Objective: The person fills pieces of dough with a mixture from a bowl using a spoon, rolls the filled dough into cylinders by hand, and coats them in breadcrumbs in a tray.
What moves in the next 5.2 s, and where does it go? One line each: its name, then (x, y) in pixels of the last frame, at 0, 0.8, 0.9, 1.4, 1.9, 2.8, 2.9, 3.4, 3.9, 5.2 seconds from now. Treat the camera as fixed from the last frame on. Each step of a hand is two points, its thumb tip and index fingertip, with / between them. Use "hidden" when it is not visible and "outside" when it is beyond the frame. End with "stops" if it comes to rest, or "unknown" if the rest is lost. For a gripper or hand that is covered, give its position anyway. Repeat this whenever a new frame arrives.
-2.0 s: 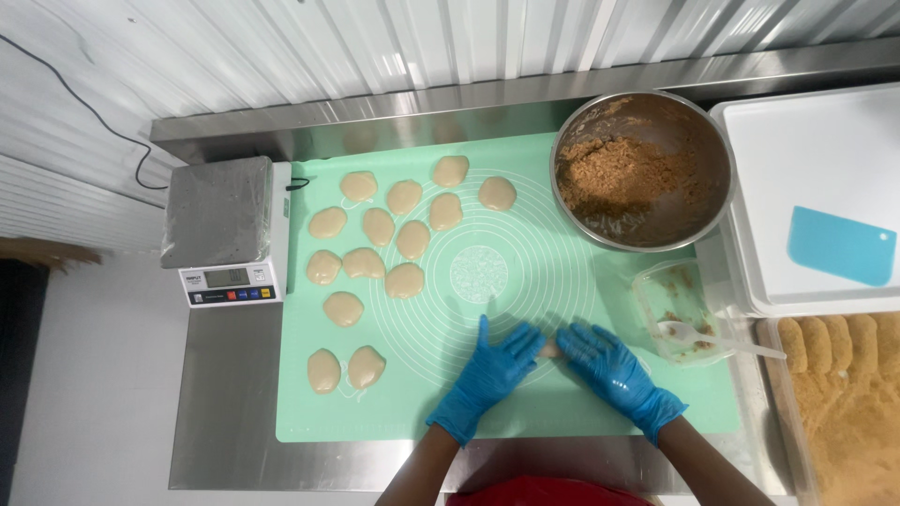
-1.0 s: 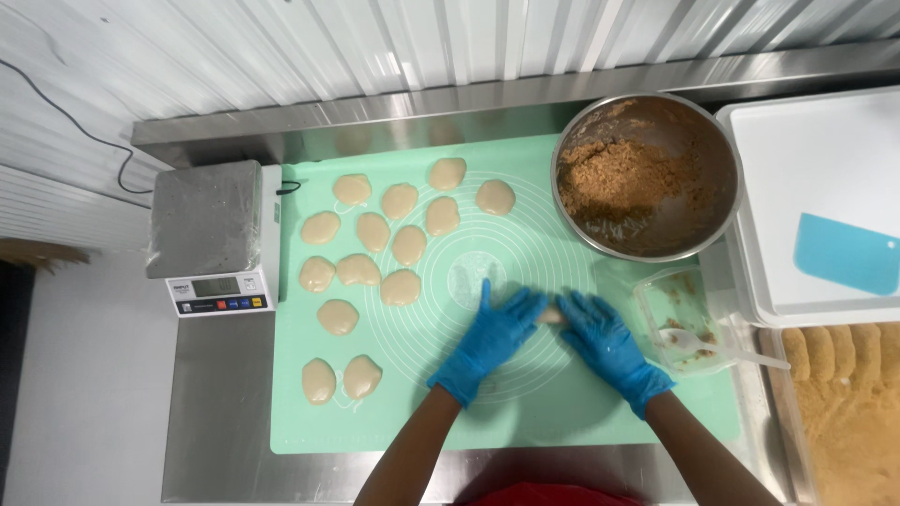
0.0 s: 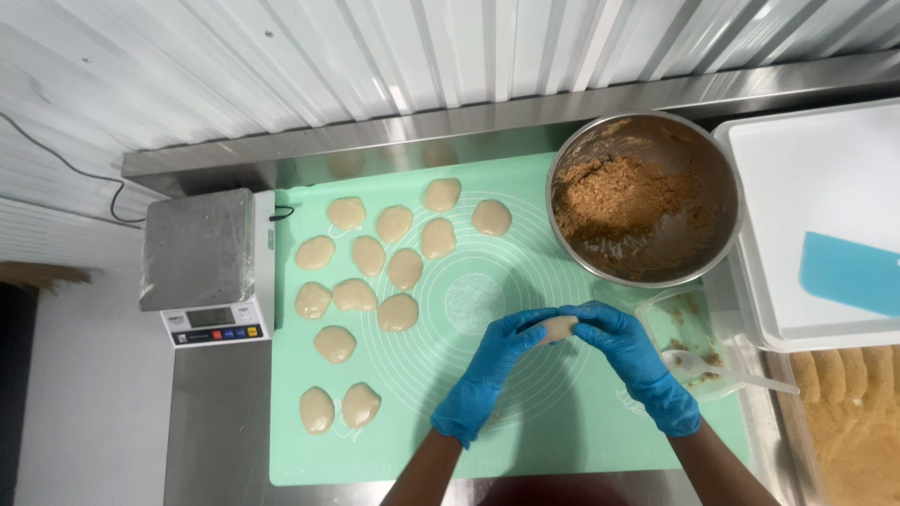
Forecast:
oblong filled dough piece: (557, 329) (577, 369) (581, 370) (596, 370) (580, 357) (536, 358) (529, 368) (528, 366) (526, 336) outside
left hand: (544, 333)/(554, 314) (585, 382)/(586, 357) (589, 383)/(586, 360) (585, 365)/(592, 338) (555, 350)/(573, 326) (520, 373)/(519, 343) (509, 376)/(508, 350) (510, 372)/(516, 348) (505, 350)/(514, 326) outside/(870, 502)
right hand: (578, 326)/(568, 314) (609, 354)/(598, 357) (612, 358)/(600, 361) (609, 344)/(606, 350) (597, 389)/(606, 371) (548, 371)/(548, 342) (550, 377)/(548, 348) (548, 377)/(534, 352) (556, 356)/(539, 331) outside

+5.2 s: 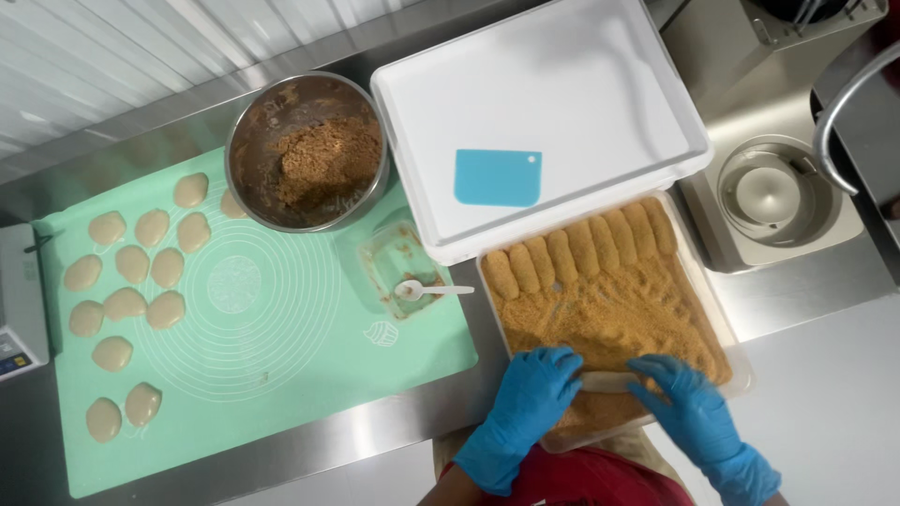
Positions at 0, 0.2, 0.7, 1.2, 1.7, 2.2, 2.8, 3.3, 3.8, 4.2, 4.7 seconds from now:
oblong filled dough piece: (606, 381) (613, 390) (621, 361) (614, 373) (614, 350) (621, 349) (612, 357) (666, 330) (706, 296) (683, 275) (683, 275)
left hand: (581, 390)/(580, 366) (592, 400)/(598, 378) (592, 364)/(595, 339) (581, 368)/(578, 346) (571, 407)/(556, 355) (591, 365)/(593, 328) (584, 369)/(582, 335) (635, 325)/(636, 310) (653, 289)/(650, 272) (655, 294)/(651, 283) (721, 339)/(696, 343)
right hand: (632, 396)/(631, 371) (625, 402)/(615, 377) (622, 368)/(614, 341) (614, 374)/(601, 347) (638, 418)/(638, 352) (618, 366)/(613, 325) (613, 370)/(608, 333) (675, 346)/(659, 329) (700, 336)/(689, 323) (709, 333)/(688, 318) (743, 342)/(741, 334)

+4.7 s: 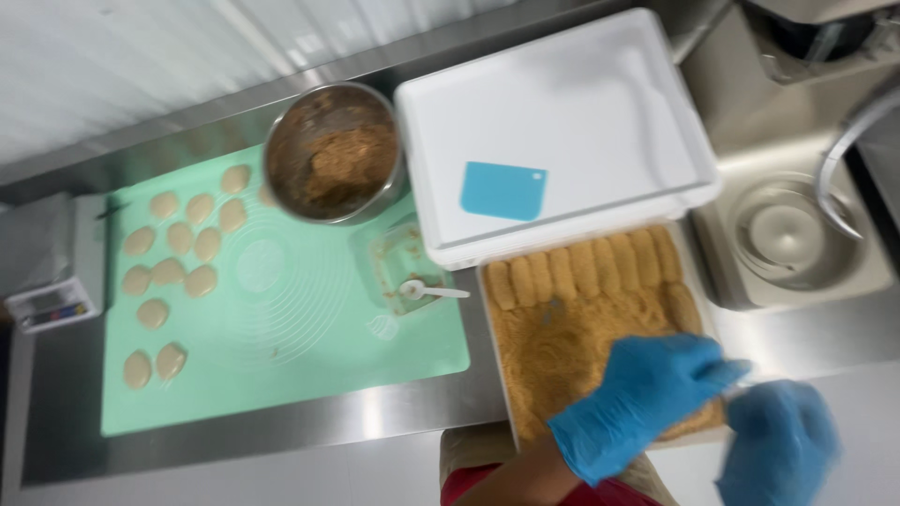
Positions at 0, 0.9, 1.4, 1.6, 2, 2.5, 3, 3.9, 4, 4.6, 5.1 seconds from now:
pale dough piece: (170, 361) (170, 361) (175, 351) (171, 351) (213, 317) (342, 311) (435, 307) (403, 325) (405, 323) (402, 330) (353, 298)
white plastic spoon: (433, 291) (433, 291) hidden hidden hidden (481, 263) (468, 263) (441, 262) (442, 267) (429, 271) (386, 301)
clear plastic container: (405, 268) (405, 268) (405, 268) (405, 268) (405, 268) (405, 268) (434, 233) (405, 250) stops
left hand: (724, 374)/(698, 374) (280, 389)/(288, 378) (237, 389)/(244, 379) (228, 384)/(234, 373) (253, 313)/(282, 293) (360, 295)/(390, 301) (469, 282)/(487, 304) (432, 306)/(452, 323) (433, 303)/(454, 319) (427, 305)/(454, 319) (369, 278)/(410, 284)
right hand: (764, 390)/(764, 382) (264, 346)/(250, 328) (218, 346)/(214, 335) (215, 346)/(217, 341) (252, 311)/(249, 298) (507, 262)/(506, 262) (496, 267)/(496, 267) (480, 274)/(460, 262) (485, 278)/(462, 270) (458, 274)/(457, 271) (432, 326)/(417, 306)

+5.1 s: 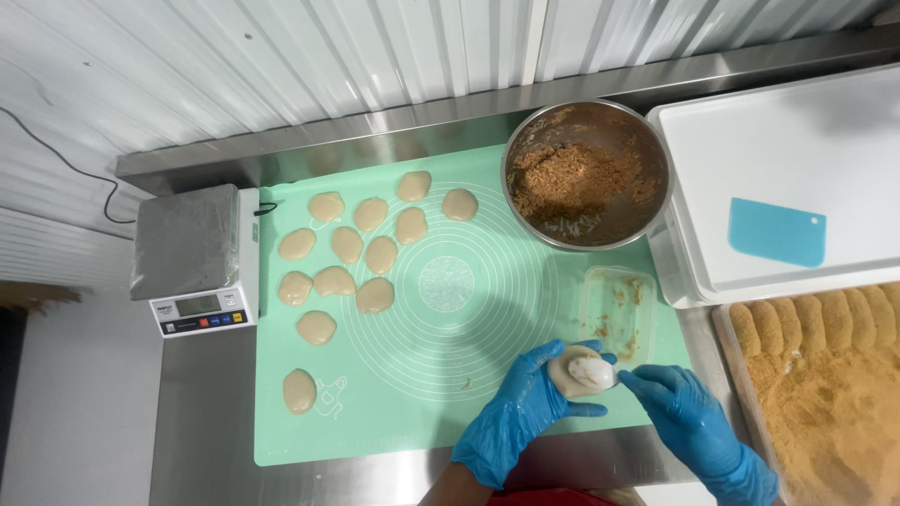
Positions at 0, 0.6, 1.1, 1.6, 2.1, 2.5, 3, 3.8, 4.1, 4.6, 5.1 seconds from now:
pale dough piece: (577, 371) (567, 363) (558, 352) (552, 349) (536, 345) (534, 338) (544, 337) (537, 336) (517, 340) (448, 381) (446, 382)
white plastic spoon: (616, 377) (607, 380) (601, 368) (638, 322) (624, 335) stops
left hand: (551, 341)/(593, 349) (547, 340)/(577, 338) (536, 334)/(565, 323) (551, 350)/(559, 320) (523, 329)/(541, 320) (522, 323)/(535, 308) (510, 325)/(540, 313) (529, 337)/(536, 319) (514, 352)/(510, 326) (455, 383)/(450, 371) (435, 392)/(434, 366)
right hand: (642, 400)/(626, 378) (614, 390)/(627, 381) (607, 369)/(624, 372) (626, 324)/(626, 313) (548, 348)/(545, 329) (550, 354)/(541, 331) (550, 362)/(559, 331) (544, 365)/(557, 327) (538, 349)/(542, 326) (470, 377)/(466, 370) (469, 388)/(451, 365)

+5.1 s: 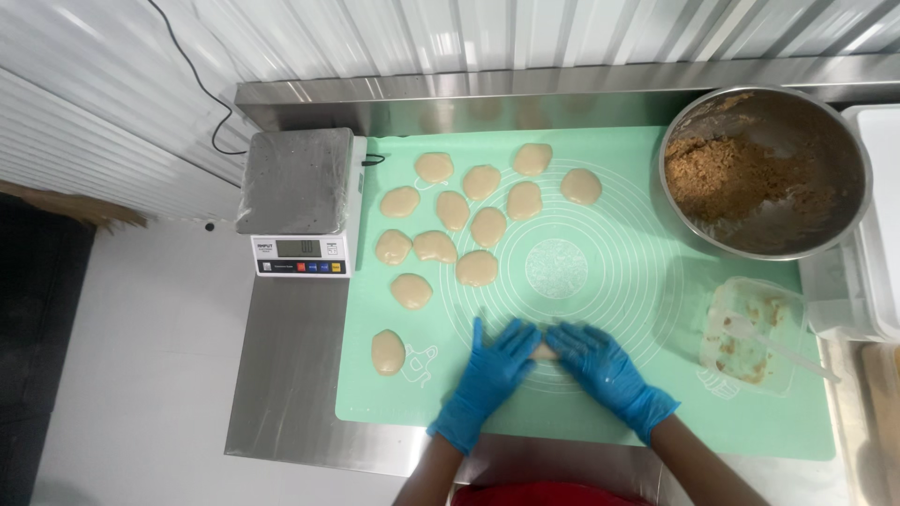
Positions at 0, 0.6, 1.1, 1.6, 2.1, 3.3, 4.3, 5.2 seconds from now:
pale dough piece: (544, 350) (549, 329) (548, 314) (553, 289) (561, 285) (603, 332) (573, 318) (565, 318)
left hand: (529, 357)/(533, 331) (529, 341)/(536, 313) (526, 321)/(538, 300) (531, 303)/(540, 278) (551, 300)/(551, 278) (592, 337)/(600, 314) (552, 309)/(571, 291) (546, 330)/(547, 301)
right hand: (567, 360)/(552, 334) (574, 344)/(556, 319) (570, 328)/(553, 303) (574, 306)/(562, 278) (576, 299)/(567, 273) (621, 315)/(586, 306) (599, 339)/(596, 323) (581, 330)/(580, 303)

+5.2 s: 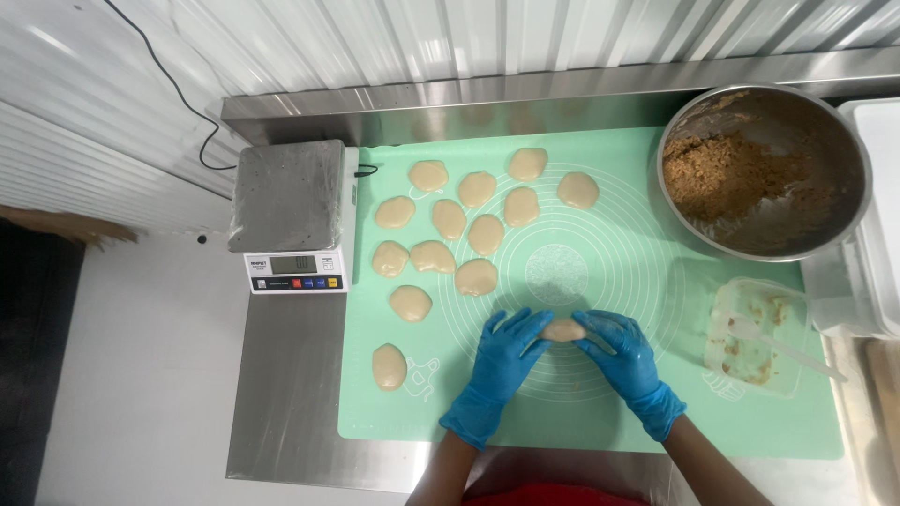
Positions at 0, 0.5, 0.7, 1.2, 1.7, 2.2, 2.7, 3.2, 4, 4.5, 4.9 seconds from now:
pale dough piece: (562, 330) (563, 338) (564, 337) (564, 317) (562, 288) (563, 290) (655, 337) outside outside outside outside
left hand: (544, 343)/(544, 313) (542, 354)/(549, 328) (537, 347)/(549, 326) (541, 322)/(552, 301) (537, 302)/(548, 278) (542, 302)/(552, 272) (628, 349)/(639, 325) outside outside outside outside
right hand: (580, 342)/(578, 314) (592, 348)/(576, 323) (588, 345)/(565, 325) (581, 324)/(563, 300) (580, 309)/(569, 272) (577, 304)/(567, 268) (669, 360)/(675, 316) outside outside outside outside

